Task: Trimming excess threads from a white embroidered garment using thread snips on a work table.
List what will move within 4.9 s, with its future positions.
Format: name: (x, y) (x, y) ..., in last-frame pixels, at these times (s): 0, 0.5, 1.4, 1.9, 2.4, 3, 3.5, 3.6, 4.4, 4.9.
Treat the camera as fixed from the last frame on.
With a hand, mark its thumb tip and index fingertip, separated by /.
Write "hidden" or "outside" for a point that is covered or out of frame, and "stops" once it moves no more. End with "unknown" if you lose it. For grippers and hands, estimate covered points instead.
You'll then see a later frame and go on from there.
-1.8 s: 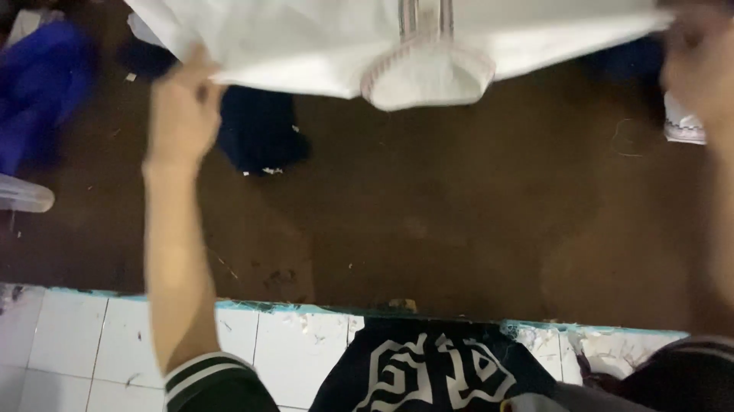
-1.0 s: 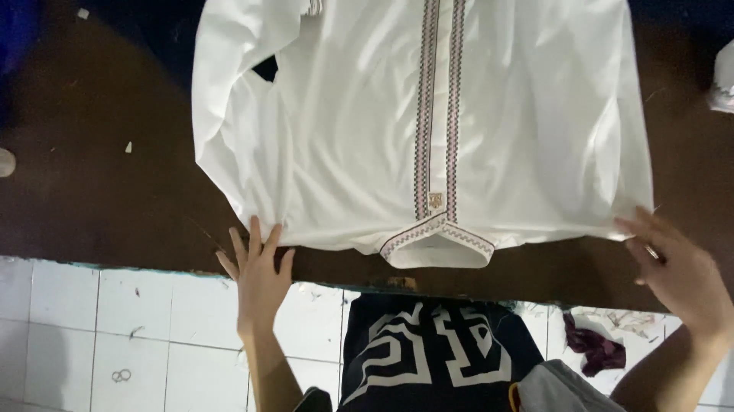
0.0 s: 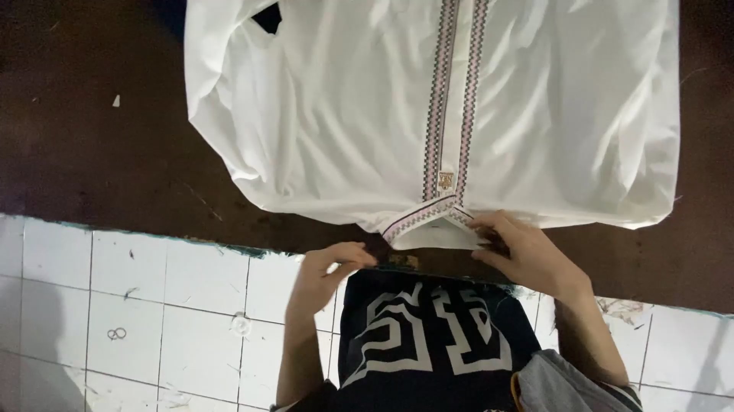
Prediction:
thread snips: (491, 238) (489, 238) (440, 241) (465, 212) (436, 235) (420, 233) (438, 241) (428, 247) (460, 241) (445, 223)
left hand: (366, 259)/(370, 261) (412, 240)/(402, 219) (347, 240)/(352, 240) (374, 219)/(378, 207) (385, 218)/(391, 217) (390, 225)/(389, 222) (381, 223)/(381, 226) (380, 223)/(381, 228) (287, 252)/(290, 248) (386, 217)/(391, 214)
right hand: (477, 253)/(469, 223) (470, 253)/(470, 214) (432, 251)/(440, 241) (453, 232)/(461, 206) (427, 242)/(428, 254) (397, 233)/(396, 247) (422, 251)/(431, 229) (413, 250)/(424, 237) (452, 259)/(462, 248) (427, 238)/(435, 215)

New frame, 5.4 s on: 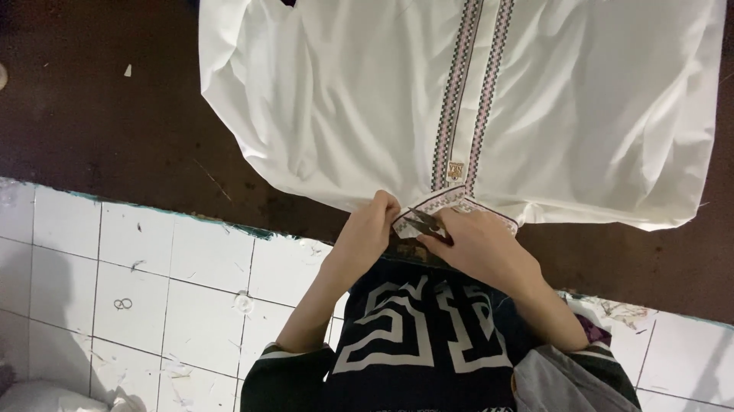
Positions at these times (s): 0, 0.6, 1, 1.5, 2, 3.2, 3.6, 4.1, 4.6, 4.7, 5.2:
white embroidered shirt: (461, 97) (462, 95) (462, 91) (463, 86) (465, 91) (460, 98) (463, 102) (461, 98) (466, 89) (466, 89) (467, 75)
thread snips: (430, 227) (418, 223) (479, 194) (506, 209) (475, 218) (468, 207) (468, 216) (438, 213) (528, 182) (541, 183) (595, 209)
left hand: (391, 211)/(391, 217) (393, 210)/(393, 214) (282, 238)/(291, 226) (444, 214)/(444, 198) (434, 204)/(428, 209) (419, 209)/(411, 204) (413, 206)/(417, 204) (408, 205)/(407, 207) (225, 264)/(229, 274) (226, 265)/(225, 266) (298, 178)/(296, 198)
right hand: (424, 237)/(444, 230) (415, 230)/(432, 221) (462, 207)/(470, 198) (489, 224)/(501, 200) (466, 233)/(482, 218) (457, 219)/(461, 202) (451, 227)/(455, 204) (434, 227)/(445, 207) (515, 200)/(526, 173) (525, 197)/(539, 168) (581, 218)/(591, 204)

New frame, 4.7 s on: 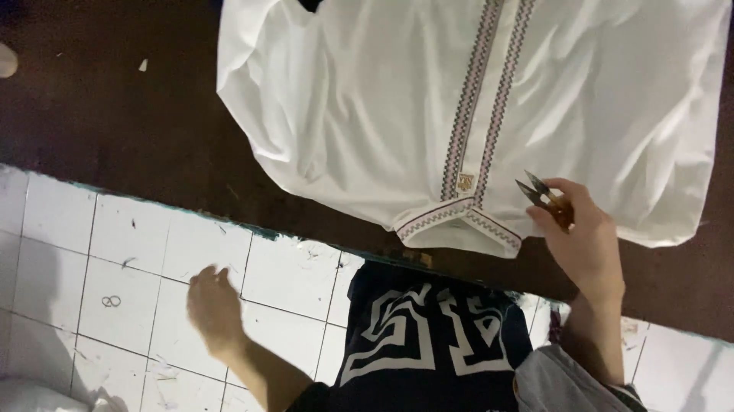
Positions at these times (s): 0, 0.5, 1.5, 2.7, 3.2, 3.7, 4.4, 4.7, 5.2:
white embroidered shirt: (477, 105) (479, 90) (509, 31) (513, 27) (521, 28) (532, 56) (486, 84) (484, 85) (493, 85)
thread snips: (546, 199) (597, 227) (704, 229) (689, 275) outside (663, 270) (517, 248) (520, 243) (549, 284)
left hand: (227, 264)/(226, 265) (307, 181)/(303, 201) (311, 169)/(306, 165) (653, 241)/(669, 241) (662, 233)/(657, 237) (450, 180)/(457, 179) (496, 262)/(494, 247) (492, 245)/(493, 243) (489, 217)/(508, 216)
right hand: (530, 212)/(544, 184) (584, 235)/(593, 223) (702, 232)/(694, 233) (679, 276)/(682, 285) outside (649, 261)/(660, 251) (511, 249)/(513, 242) (508, 249)/(513, 240) (540, 287)/(539, 294)

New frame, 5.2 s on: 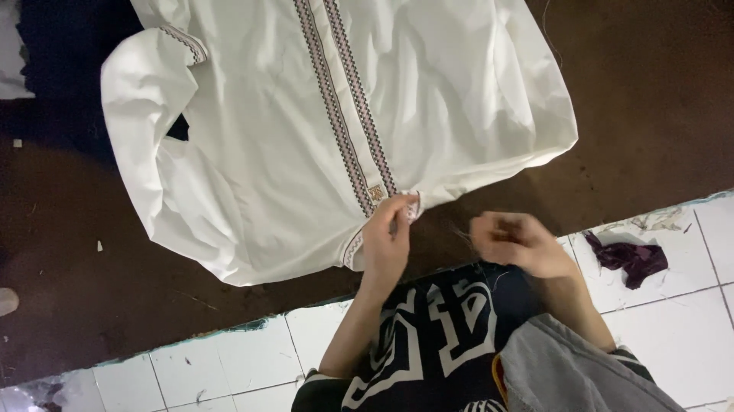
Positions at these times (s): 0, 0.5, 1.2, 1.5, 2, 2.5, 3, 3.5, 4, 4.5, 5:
white embroidered shirt: (342, 109) (341, 116) (333, 104) (331, 97) (330, 98) (329, 96) (315, 91) (305, 92) (313, 92) (315, 87) (310, 97)
thread snips: (487, 237) (448, 190) (403, 136) (406, 136) (421, 128) (419, 128) (411, 161) (398, 156) (398, 139) (396, 147) (369, 167)
left hand: (405, 211)/(419, 200) (331, 278)/(332, 264) (322, 176)/(308, 180) (330, 174)/(325, 166) (378, 162)/(376, 154) (377, 152)/(376, 157) (361, 157)/(361, 162) (385, 194)/(383, 202) (360, 186)/(357, 171) (334, 171)/(334, 174) (320, 179)/(322, 179)

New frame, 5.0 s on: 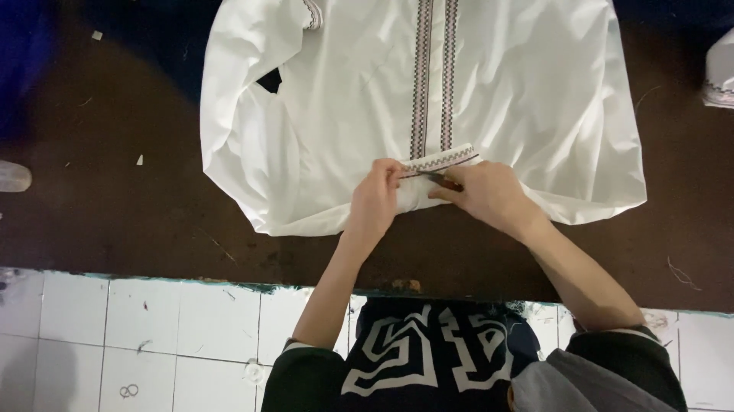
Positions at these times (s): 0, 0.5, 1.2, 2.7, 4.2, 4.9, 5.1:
white embroidered shirt: (427, 97) (423, 97) (424, 102) (423, 109) (429, 82) (429, 89) (430, 89)
thread snips: (442, 180) (446, 162) (436, 170) (399, 199) (572, 246) (546, 196) (544, 198)
left hand: (395, 174)/(396, 175) (388, 189)/(375, 187) (383, 189)/(376, 188) (375, 189)/(372, 193) (326, 248)/(315, 229) (373, 81)/(371, 84) (368, 108)/(368, 112)
right hand: (433, 194)/(453, 189) (434, 176)/(445, 171) (427, 186)/(444, 166) (402, 213)/(427, 212) (567, 253)/(555, 237) (540, 206)/(548, 188) (538, 204)/(545, 189)

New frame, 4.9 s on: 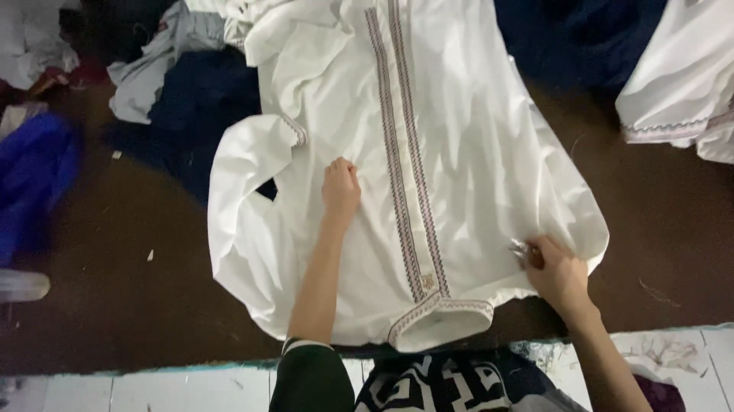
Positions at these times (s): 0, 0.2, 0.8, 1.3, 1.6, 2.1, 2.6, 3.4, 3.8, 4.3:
white embroidered shirt: (401, 172) (402, 172) (409, 216) (396, 173) (384, 126) (388, 129) (392, 133) (393, 150) (389, 142) (384, 132)
thread snips: (528, 252) (526, 254) (556, 302) (589, 252) (531, 94) (492, 147) (496, 150) (496, 145) (495, 145) (513, 142)
left hand: (352, 171)/(351, 173) (350, 196)/(350, 199) outside (285, 278)/(284, 277) (252, 144)/(247, 131) (323, 187)/(307, 171) (353, 187)/(352, 192) (349, 297)/(350, 302) outside (288, 205)/(285, 201)
right hand: (524, 262)/(528, 244) (521, 260)/(525, 245) (560, 301)/(537, 281) (570, 251)/(566, 256) (533, 101)/(531, 90) (498, 157)/(499, 136) (496, 154)/(503, 137) (503, 151)/(503, 136) (500, 152)/(503, 124) (516, 152)/(517, 131)

